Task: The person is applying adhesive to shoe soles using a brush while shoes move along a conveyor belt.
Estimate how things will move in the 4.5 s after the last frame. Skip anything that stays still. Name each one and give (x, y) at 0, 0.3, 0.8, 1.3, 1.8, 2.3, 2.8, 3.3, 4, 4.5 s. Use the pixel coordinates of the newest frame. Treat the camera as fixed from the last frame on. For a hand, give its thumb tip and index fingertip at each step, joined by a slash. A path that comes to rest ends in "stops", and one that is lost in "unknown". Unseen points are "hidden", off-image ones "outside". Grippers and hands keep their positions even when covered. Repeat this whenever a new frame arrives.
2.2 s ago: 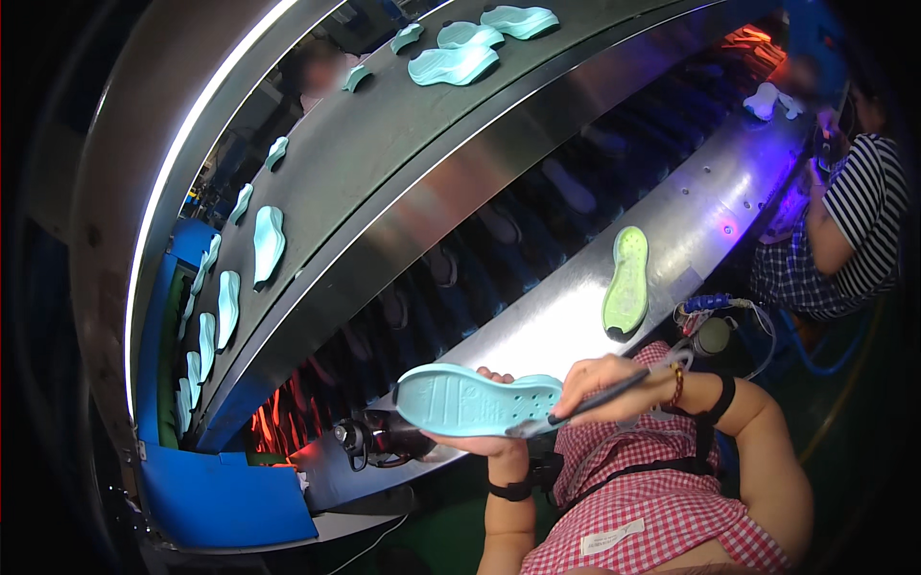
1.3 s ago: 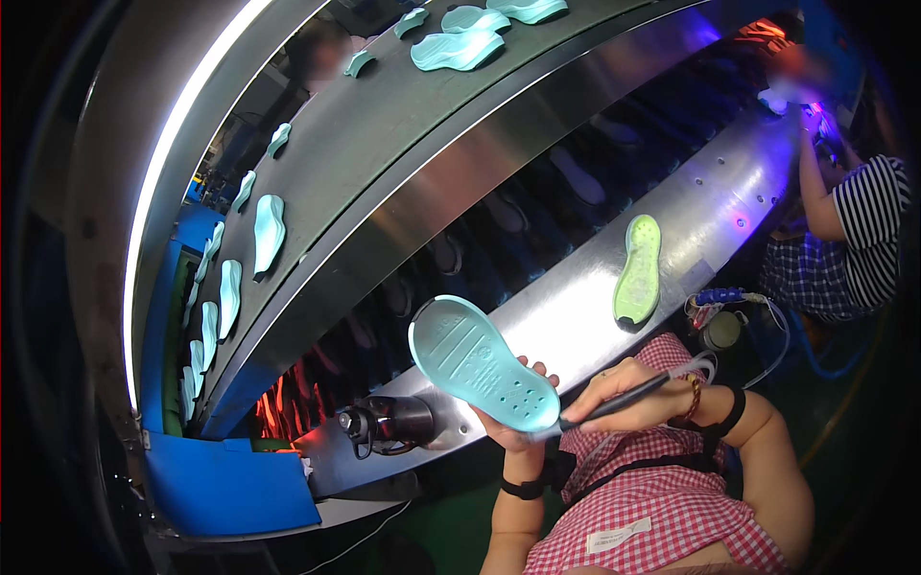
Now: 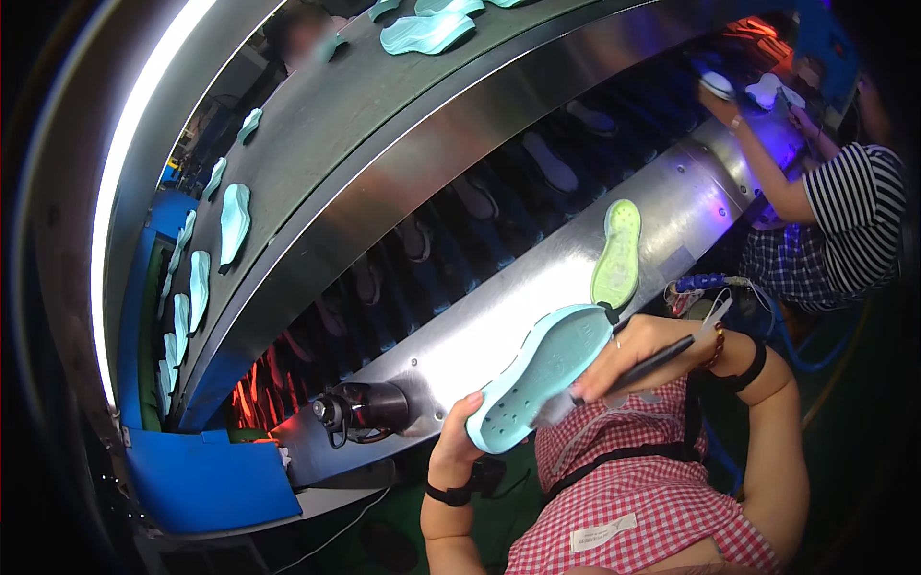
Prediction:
black-handled glue brush: (619, 379) (634, 397) (583, 419) (594, 413) (593, 393) (577, 371) (585, 399) (591, 392) (611, 375) (647, 364)
light blue shoe sole: (540, 377) (521, 383) (510, 386) (479, 393) (466, 389) (473, 338) (468, 337) (474, 327) (546, 317) (580, 360)
left hand: (474, 397)/(517, 383) (428, 404)/(482, 387) (434, 384)/(483, 342) (401, 405)/(438, 348) (379, 429)/(421, 359) (443, 393)/(468, 339) (442, 384)/(464, 335) (443, 373)/(467, 326) (489, 345)/(522, 324) (545, 366)/(563, 360)
right hand: (621, 404)/(598, 403) (626, 419)/(605, 412) (570, 425)/(560, 415) (575, 430)/(557, 420) (583, 413)/(568, 405) (566, 386)/(553, 378) (571, 421)/(557, 410) (571, 410)/(554, 400) (603, 396)/(582, 390) (637, 383)/(615, 389)

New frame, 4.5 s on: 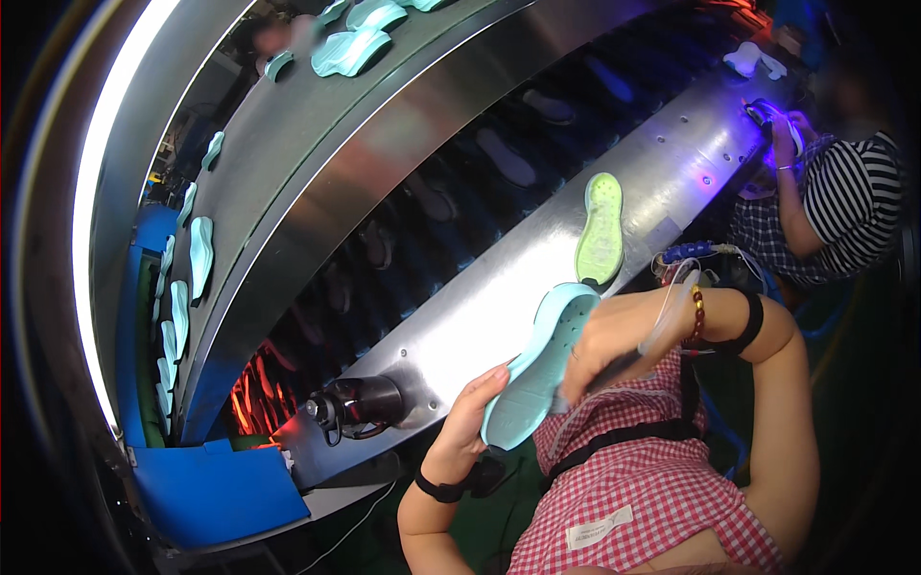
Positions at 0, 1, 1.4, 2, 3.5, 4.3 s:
black-handled glue brush: (612, 369) (573, 307) (630, 277) (632, 267) (551, 329) (593, 337)
light blue shoe sole: (540, 367) (516, 329) (318, 256) (236, 190) stops
light blue shoe sole: (348, 53) (348, 53) (348, 53) (352, 52) (533, 326) (521, 327)
left hand: (506, 371)/(529, 361) (486, 349)/(517, 332) (281, 310)/(323, 247) (404, 76)/(348, 66) (479, 337)/(511, 300) (456, 344)/(506, 292)
right hand: (600, 391)/(577, 397) (553, 310)/(541, 296) (641, 279)/(620, 271) (633, 268)/(619, 256) (547, 335)/(537, 324) (588, 360)/(569, 353)

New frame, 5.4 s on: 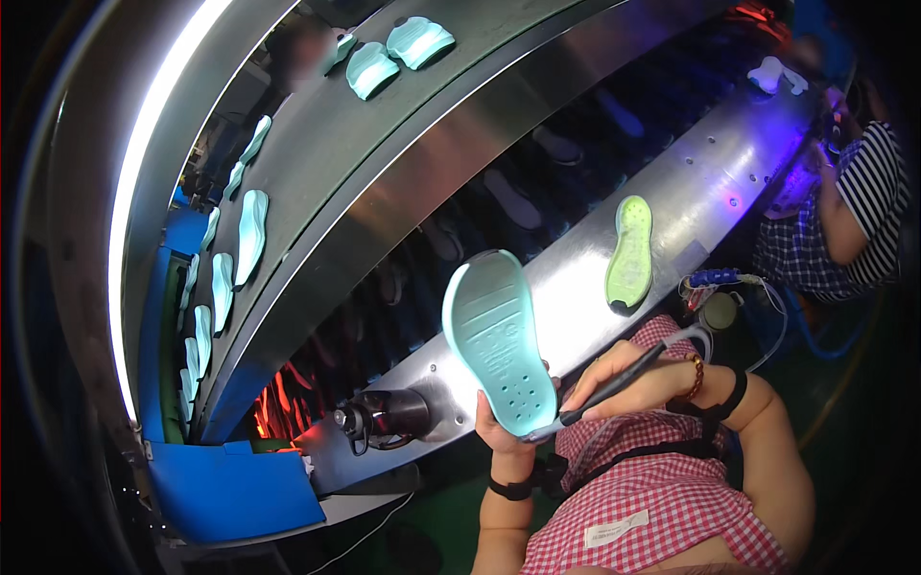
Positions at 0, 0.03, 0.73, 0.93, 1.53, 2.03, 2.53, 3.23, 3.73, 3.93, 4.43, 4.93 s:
black-handled glue brush: (602, 394) (604, 388) (623, 380) (641, 375) (596, 361) (595, 380) (624, 372) (615, 385) (619, 374) (628, 402) (646, 375) (673, 353)
light blue shoe sole: (498, 342) (506, 341) (570, 382) (560, 380) (543, 388) (523, 383) (494, 383) (505, 336) (505, 321) (509, 320) (599, 350) (589, 362)
left hand: (472, 393)/(510, 349) (475, 391)/(515, 351) (525, 393)/(559, 380) (488, 403)/(535, 388) (475, 380)/(514, 341) (459, 398)/(503, 344) (428, 418)/(462, 351) (476, 389)/(503, 339) (473, 377)/(503, 329) (464, 370)/(501, 325) (557, 363)/(577, 348) (556, 375)/(573, 365)
right hand: (582, 409)/(565, 399) (584, 409)/(566, 398) (622, 399)/(601, 399) (638, 396)/(615, 395) (587, 384)/(576, 372) (582, 401)/(569, 387) (614, 399)/(596, 392) (602, 403)/(586, 395) (607, 401)/(589, 393) (617, 422)/(601, 415) (648, 387)/(625, 392) (677, 369)/(649, 372)

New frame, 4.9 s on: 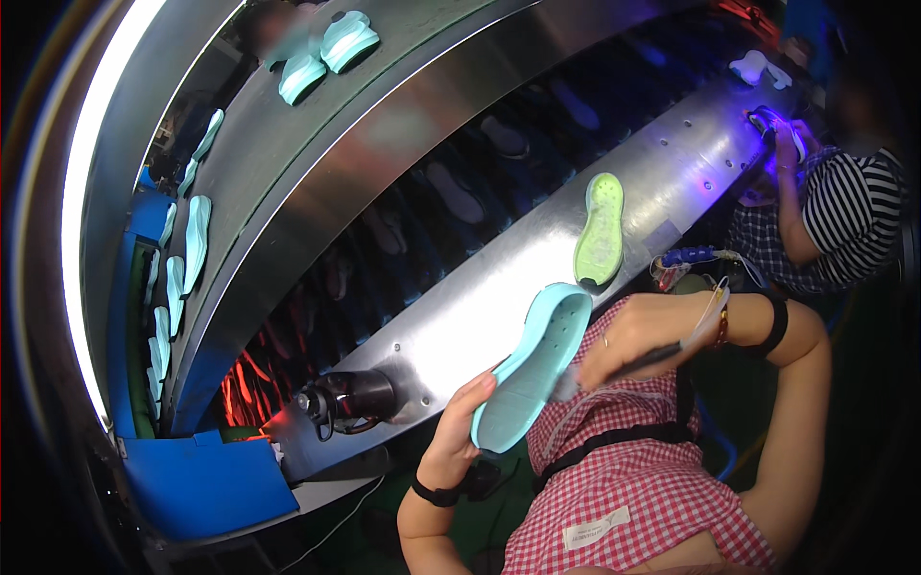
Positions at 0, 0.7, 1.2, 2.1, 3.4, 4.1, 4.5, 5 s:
black-handled glue brush: (622, 368) (582, 281) (617, 285) (610, 282) (587, 258) (587, 358) (574, 352) (579, 328)
light blue shoe sole: (532, 368) (517, 339) (280, 226) (240, 152) stops
light blue shoe sole: (301, 76) (301, 76) (301, 76) (301, 76) (511, 341) (506, 332) (527, 337) (490, 332)
light blue shoe sole: (348, 42) (348, 42) (348, 42) (344, 29) outside stops
left hand: (497, 380)/(519, 366) (480, 363)/(510, 345) (243, 292)/(270, 229) (331, 88)/(314, 82) (476, 354)/(511, 320) (451, 340)/(488, 302) (461, 338)/(501, 298) (426, 359)/(460, 303)
right hand: (625, 386)/(593, 388) (567, 291)/(555, 277) (623, 286)/(604, 280) (617, 278)/(603, 275) (586, 264)/(571, 253) (582, 370)/(567, 360) (565, 373)/(546, 363) (573, 349)/(554, 340)

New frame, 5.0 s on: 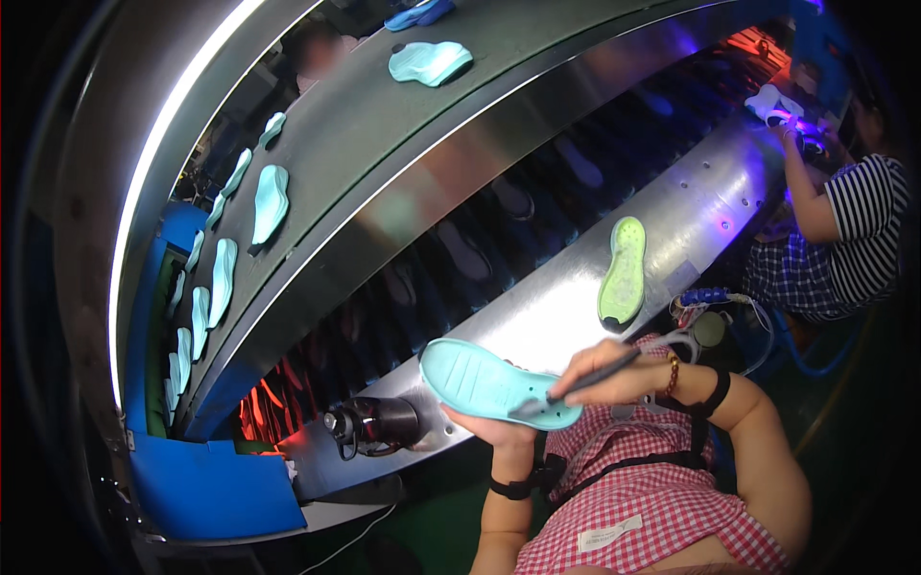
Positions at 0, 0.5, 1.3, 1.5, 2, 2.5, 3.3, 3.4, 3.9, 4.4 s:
black-handled glue brush: (578, 384) (587, 382) (607, 394) (620, 399) (612, 372) (587, 372) (605, 402) (597, 402) (582, 376) (593, 401)
light blue shoe sole: (498, 385) (469, 392) (564, 364) (573, 380) (540, 379) (524, 392) (494, 392) (494, 389) (490, 357) (483, 348)
left hand: (439, 408)/(472, 358) (409, 422)/(441, 359) (508, 395)/(543, 375) (526, 398)/(558, 383) (470, 416)/(513, 392) (458, 391)/(504, 350) (416, 416)/(466, 358) (414, 421)/(459, 358) (455, 404)/(476, 351) (449, 394)/(476, 349)
right hand: (572, 403)/(555, 395) (583, 401)/(566, 393) (599, 416)/(578, 411) (618, 415)/(597, 420) (613, 383)/(591, 379) (579, 393)/(566, 383) (586, 425)/(572, 415) (587, 422)/(572, 412) (579, 383)/(566, 380) (582, 425)/(563, 417)

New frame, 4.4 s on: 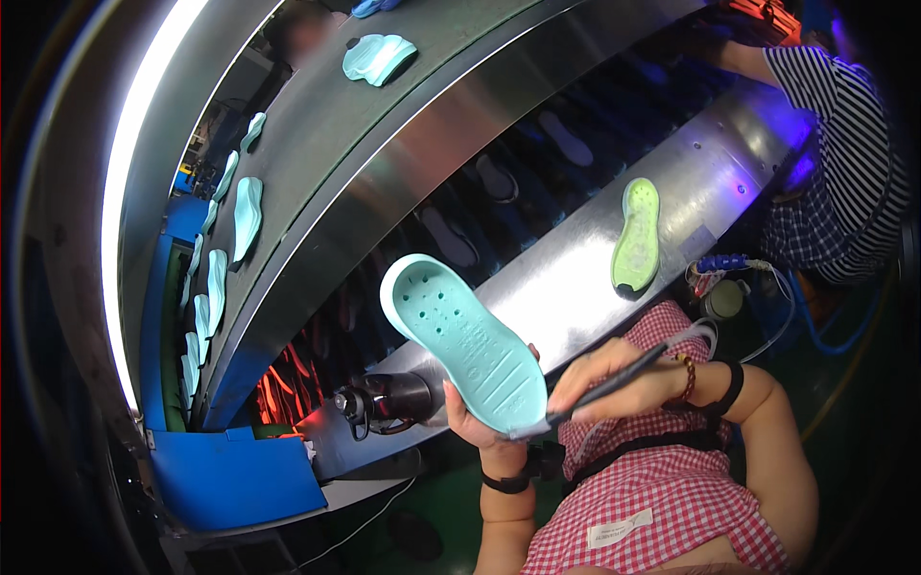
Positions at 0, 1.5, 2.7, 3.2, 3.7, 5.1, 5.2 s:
black-handled glue brush: (594, 394) (647, 356) (663, 265) (680, 270) (671, 266) (645, 310) (634, 314)
light blue shoe sole: (466, 345) (559, 353) (299, 112) stops
light blue shoe sole: (378, 59) (378, 59) (378, 59) (372, 87) (471, 335) (579, 325) (573, 321)
left hand: (443, 386)/(469, 338) (521, 375)/(552, 356) (391, 82)/(365, 86) (371, 108)/(364, 117) (432, 355)/(485, 311) (503, 329)/(545, 286) (497, 336)/(540, 289)
right hand: (582, 420)/(561, 411) (644, 379)/(617, 371) (668, 260)/(652, 257) (679, 279)/(668, 258) (671, 276)/(660, 259) (627, 346)/(608, 334) (624, 342)/(605, 327)

